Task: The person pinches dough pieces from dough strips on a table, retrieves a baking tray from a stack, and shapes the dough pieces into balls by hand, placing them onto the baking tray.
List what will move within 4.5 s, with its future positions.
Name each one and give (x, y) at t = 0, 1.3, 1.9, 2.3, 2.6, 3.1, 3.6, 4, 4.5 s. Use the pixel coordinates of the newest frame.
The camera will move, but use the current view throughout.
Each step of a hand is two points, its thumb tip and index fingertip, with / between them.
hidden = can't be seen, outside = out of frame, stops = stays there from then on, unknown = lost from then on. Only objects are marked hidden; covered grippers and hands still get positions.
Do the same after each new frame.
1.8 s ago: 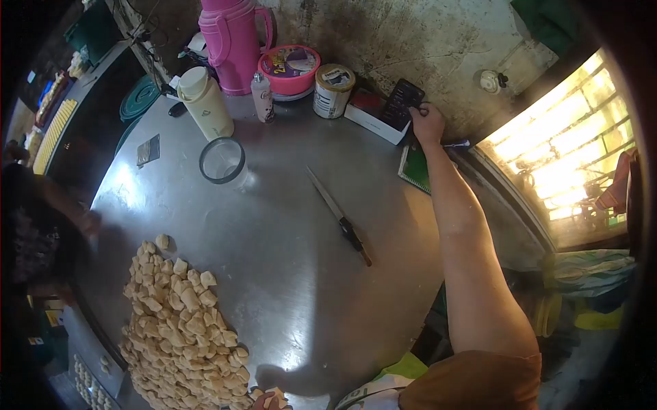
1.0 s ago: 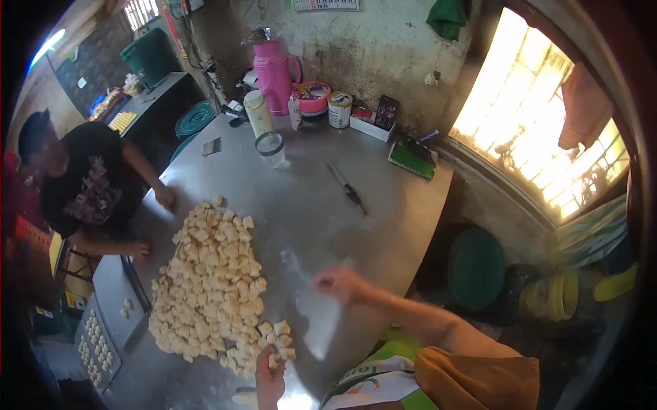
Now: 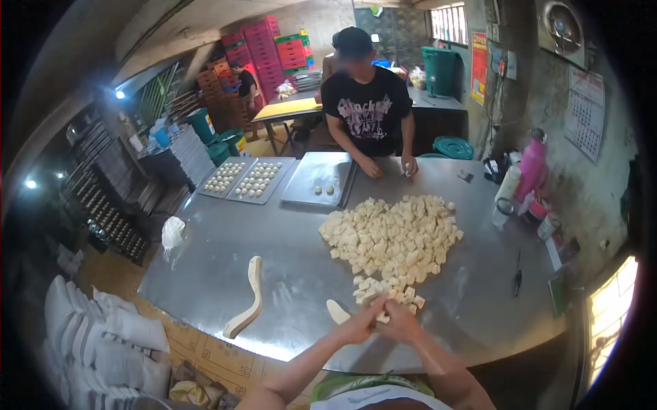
short dough strip: (347, 316) (353, 329) (361, 342) (351, 327) (353, 328) (350, 337) (327, 316) (348, 307) (353, 337)
left hand: (377, 308)/(382, 296) (358, 328)/(364, 325) (366, 330)/(368, 321) (358, 318)/(364, 308) (354, 334)/(367, 321) (352, 325)/(355, 320) (323, 282)/(320, 271) (350, 301)/(357, 281) (350, 317)/(356, 305)
right hand: (372, 321)/(382, 309) (372, 309)/(385, 302) (372, 318)/(381, 310) (350, 320)/(358, 312) (369, 317)/(380, 313) (355, 319)/(366, 311) (326, 333)/(329, 321) (344, 314)/(350, 301) (364, 317)/(376, 301)

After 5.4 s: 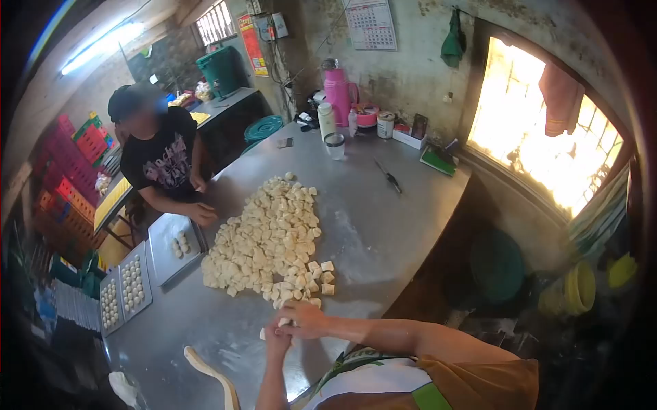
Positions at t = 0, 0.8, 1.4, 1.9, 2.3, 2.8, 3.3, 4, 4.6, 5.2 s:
short dough strip: (283, 324) (305, 328) (288, 327) (263, 336) (253, 343) (300, 348) hidden hidden hidden hidden
small bunch of dough pieces: (302, 286) (302, 286) (302, 286) (302, 286) (302, 286) (302, 286) (297, 292) (254, 259) hidden hidden
left hand: (295, 327)/(290, 314) (301, 330)/(302, 320) (292, 336)/(291, 325) (273, 340)/(273, 330) (260, 349)/(258, 337) (296, 348)/(301, 342) (292, 312)/(280, 296) (254, 301)/(242, 283) outside outside
right hand: (283, 331)/(281, 320) (290, 312)/(290, 300) (288, 320)/(286, 308) (262, 346)/(259, 329) (262, 341)/(257, 329) (295, 315)/(302, 305) (310, 294)/(303, 272) (294, 304)/(280, 292) (282, 349)/(277, 328) (297, 406)/(284, 395)

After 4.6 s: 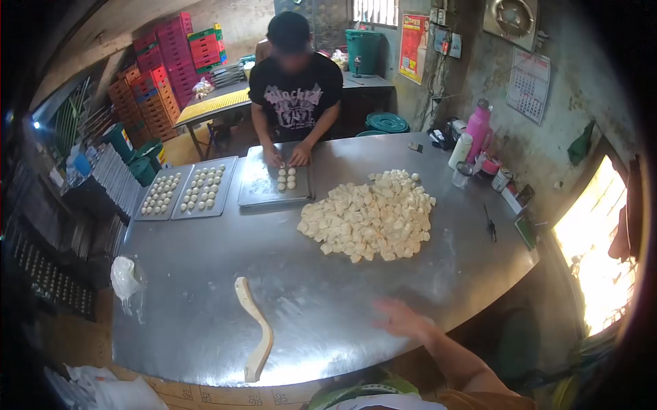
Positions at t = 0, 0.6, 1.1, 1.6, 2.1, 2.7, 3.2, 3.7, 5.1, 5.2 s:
left hand: (304, 405)/(297, 405) (388, 395)/(386, 380) outside outside outside outside outside outside (269, 368)/(253, 357) (265, 371)/(257, 361)
right hand: (372, 324)/(374, 302) (361, 385)/(349, 370) outside outside outside unknown

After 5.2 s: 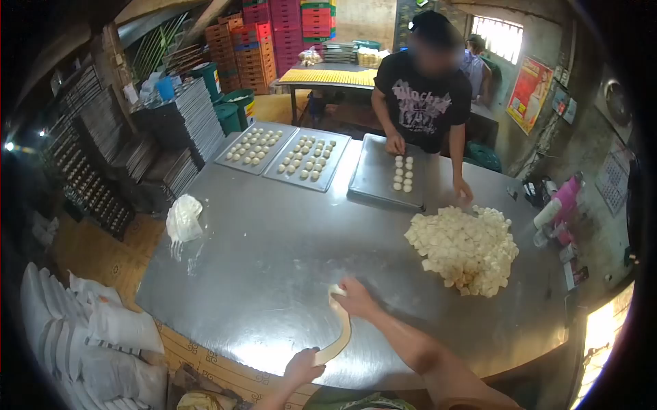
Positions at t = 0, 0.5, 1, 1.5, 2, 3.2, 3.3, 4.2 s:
long dough strip: (346, 328) (445, 367) (432, 345) (388, 337) (428, 363) (420, 351) (425, 354) (426, 358)
left hand: (326, 370)/(319, 356) (422, 373)/(438, 357) (365, 328)/(364, 318) (403, 361)/(405, 333) (473, 357)/(476, 330) (458, 343)/(466, 331) (461, 341)/(470, 332) (446, 337)/(451, 331)
right hand: (333, 296)/(341, 288) (444, 367)/(454, 335) (444, 358)/(447, 342) (462, 340)/(469, 335) (481, 355)/(488, 351) (466, 343)/(475, 333) (467, 344)/(475, 334) (457, 349)/(459, 334)

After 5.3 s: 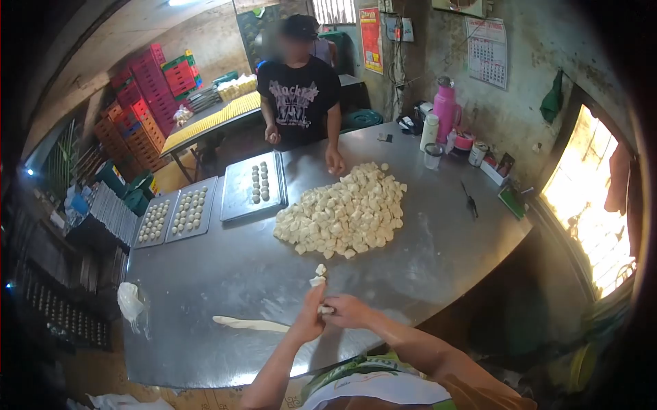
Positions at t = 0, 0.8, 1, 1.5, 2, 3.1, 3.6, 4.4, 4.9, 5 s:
long dough strip: (277, 327) (268, 325) (274, 326) (277, 326) (260, 323) (262, 324) (248, 323) (242, 323) (288, 331) (291, 331)
left hand: (319, 298)/(322, 284) (317, 305)/(321, 294) (320, 323)/(328, 314) (318, 312)/(321, 302) (306, 299)/(307, 285) (295, 307)/(296, 294) (286, 314)/(289, 307) (272, 311)/(269, 296) (316, 319)/(321, 312) (319, 322)/(324, 312)
right hand: (322, 308)/(326, 294) (307, 306)/(313, 295) (329, 302)/(337, 291) (314, 302)/(321, 291) (297, 310)/(297, 295) (295, 320)/(293, 305) (292, 304)/(298, 293) (273, 325)/(269, 313) (313, 306)/(318, 294) (321, 303)/(327, 291)

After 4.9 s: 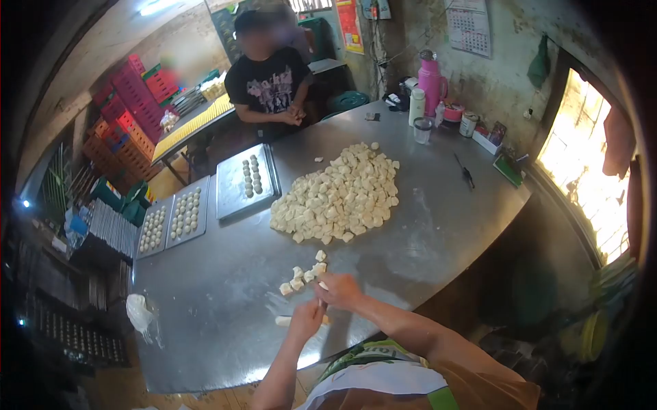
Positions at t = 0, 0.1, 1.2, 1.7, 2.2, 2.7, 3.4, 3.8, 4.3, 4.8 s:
long dough strip: (293, 322) (296, 322) (296, 309) (307, 297) (312, 305) (329, 302) (324, 309) (322, 293) (314, 290) (317, 296)
left hand: (319, 307)/(323, 299) (322, 310)/(326, 299) (315, 298)/(319, 290) (313, 295)/(316, 284) (315, 295)/(316, 281) (335, 311)/(339, 296) (325, 304)/(329, 292) (321, 300)/(325, 289) (317, 293)/(319, 281) (324, 289)/(324, 278)
right hand: (315, 294)/(319, 281) (323, 290)/(328, 277) (307, 297)/(309, 286) (304, 315)/(303, 302) (317, 295)/(320, 279) (333, 283)/(341, 270) (324, 291)/(334, 275) (317, 286)/(322, 272) (313, 301)/(310, 286) (312, 304)/(314, 291)

